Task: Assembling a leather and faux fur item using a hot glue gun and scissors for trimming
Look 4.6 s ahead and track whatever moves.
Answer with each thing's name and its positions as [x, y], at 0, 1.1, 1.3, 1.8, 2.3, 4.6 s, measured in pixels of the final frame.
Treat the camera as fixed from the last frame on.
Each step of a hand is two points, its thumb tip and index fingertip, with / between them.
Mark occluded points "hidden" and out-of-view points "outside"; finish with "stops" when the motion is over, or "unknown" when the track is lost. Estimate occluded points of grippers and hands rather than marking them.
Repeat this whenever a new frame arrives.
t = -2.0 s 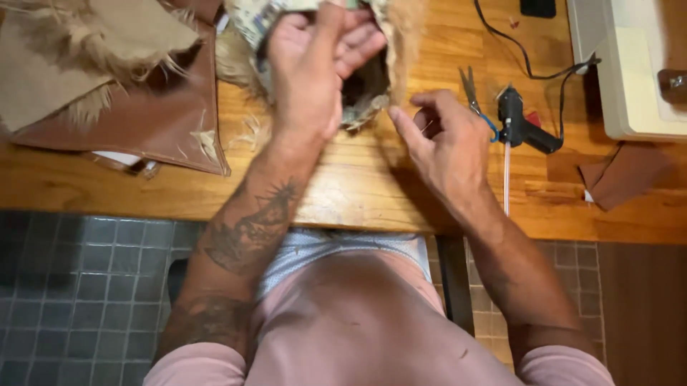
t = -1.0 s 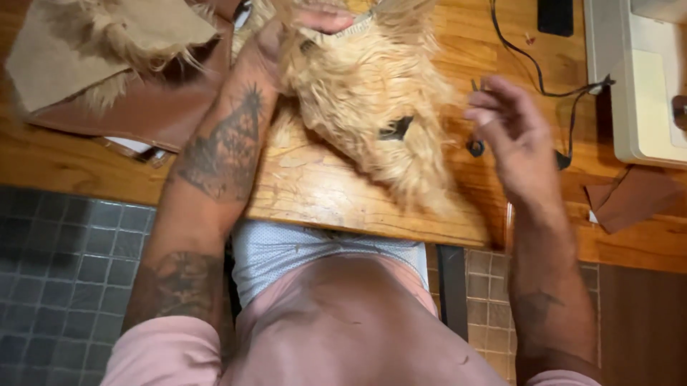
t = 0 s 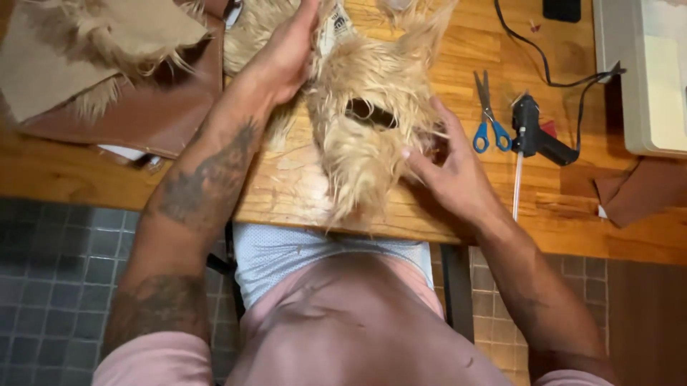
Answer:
fur-covered animal mask: [370, 113] [358, 109] [357, 134] [360, 155] [354, 160] [405, 158]
left hand: outside [353, 177]/[356, 167] [352, 216]/[358, 205] [333, 147]/[334, 137] [319, 105]/[320, 77] unknown
right hand: [406, 152]/[435, 91] [381, 196]/[373, 164] [394, 207]/[382, 207] [415, 147]/[412, 150] [362, 172]/[334, 129] unknown

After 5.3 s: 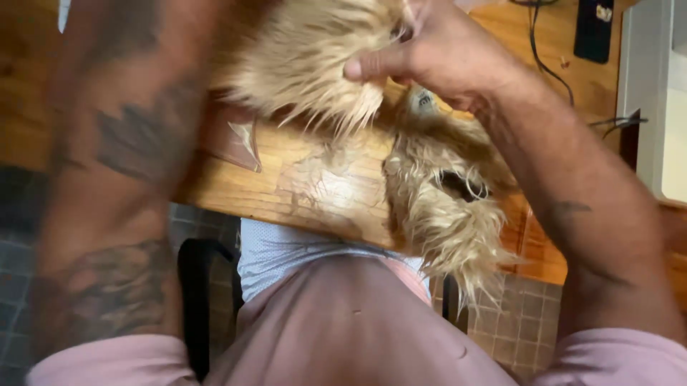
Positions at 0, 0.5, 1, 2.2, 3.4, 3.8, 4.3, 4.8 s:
tan faux fur fabric piece: [317, 56] [275, 54] [343, 47] [395, 62] [346, 34] [384, 41] [380, 36] [415, 50]
right hand: [346, 78]/[384, 62] [355, 38]/[387, 67] [443, 15]/[451, 9] [431, 101]/[453, 54] [454, 39]/[462, 48] [465, 47]/[470, 0] [437, 52]/[461, 63] [481, 41]/outside

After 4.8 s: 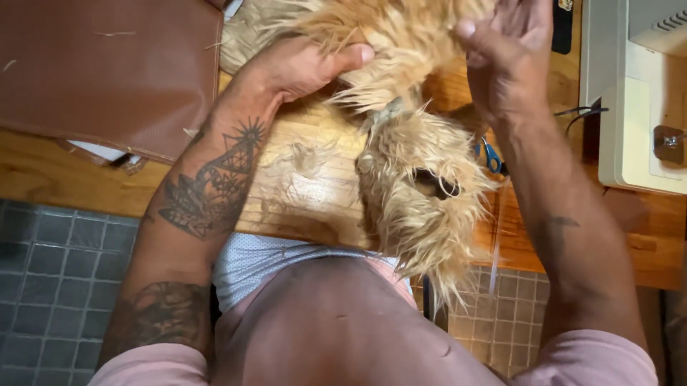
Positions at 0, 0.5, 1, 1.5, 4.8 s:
tan faux fur fabric piece: [392, 38] [398, 41] [405, 40] [407, 41] [309, 42]
left hand: [375, 52]/[387, 32] [376, 88]/[364, 58] [370, 53]/[370, 48] [380, 103]/[371, 76] [198, 28]/[192, 20]
right hand: [458, 25]/outside [476, 46]/outside [470, 32]/outside [468, 56]/outside [414, 64]/[410, 51]

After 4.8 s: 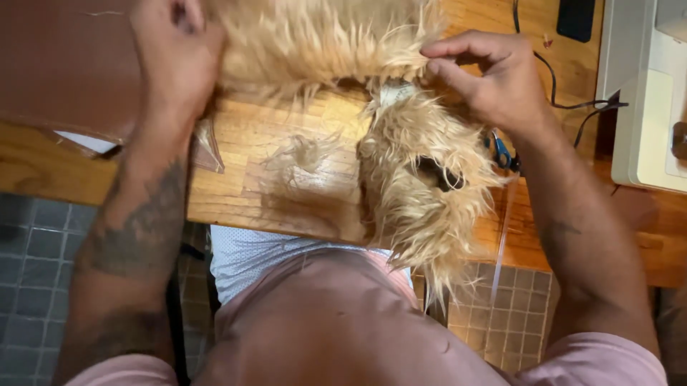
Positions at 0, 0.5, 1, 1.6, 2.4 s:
tan faux fur fabric piece: [322, 41] [305, 100] [334, 117] [365, 166] [395, 186]
left hand: [210, 26]/[204, 18] [362, 58]/[364, 33] unknown
right hand: [429, 65]/[426, 51] [411, 57]/[401, 32] [397, 79]/[396, 23] [425, 111]/[416, 99] [426, 117]/[424, 117]

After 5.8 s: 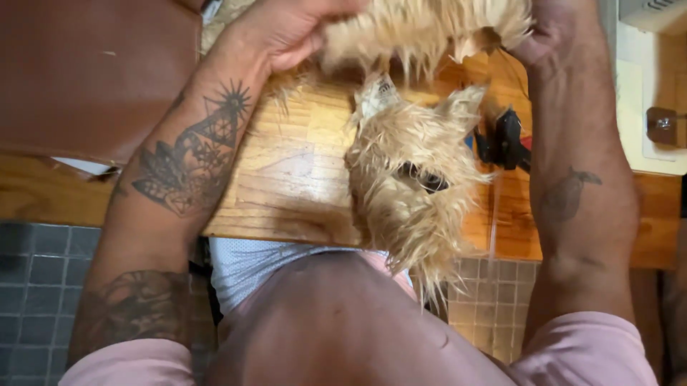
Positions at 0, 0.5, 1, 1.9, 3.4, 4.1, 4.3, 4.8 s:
tan faux fur fabric piece: [429, 30] [443, 23] [437, 35] [423, 58] [408, 59] [431, 58] [431, 69] [378, 56]
left hand: [368, 29]/[358, 25] [384, 41]/outside [373, 52]/[370, 9] [374, 108]/[371, 21] [372, 108]/[366, 84] [385, 109]/[403, 69] [375, 109]/[409, 83] [325, 134]/[351, 108]

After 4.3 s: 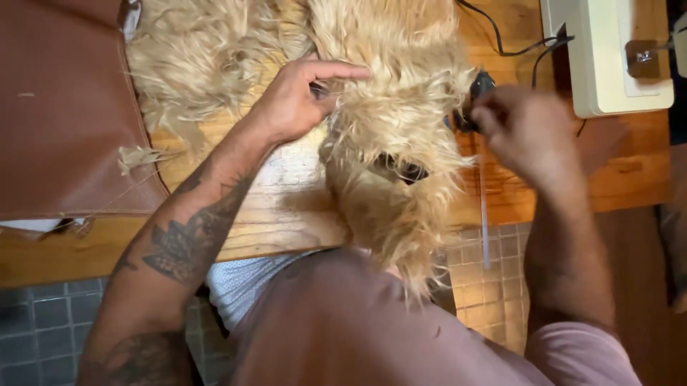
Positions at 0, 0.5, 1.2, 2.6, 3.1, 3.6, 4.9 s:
fur-covered animal mask: [392, 177] [379, 176] [368, 190] [360, 200] stops
tan faux fur fabric piece: [386, 48] [324, 45] [328, 46] [325, 43] [327, 47] [330, 49] [319, 65]
blue-handled scissors: [438, 117] [438, 117] [465, 126] [343, 149] [340, 144] [345, 144] [327, 155]
left hand: [334, 102]/[365, 69] [284, 141]/[307, 109] [294, 130]/[298, 64] [315, 93]/[276, 25] [324, 106]/[278, 26] [327, 122]/[280, 26] [322, 95]/[285, 61]
right hand: [478, 116]/[474, 109] [438, 138]/[448, 109] [467, 147]/[479, 112] [369, 179]/[341, 169] [367, 183]/[339, 167] [361, 188]/[337, 158] [360, 189]/[335, 153]

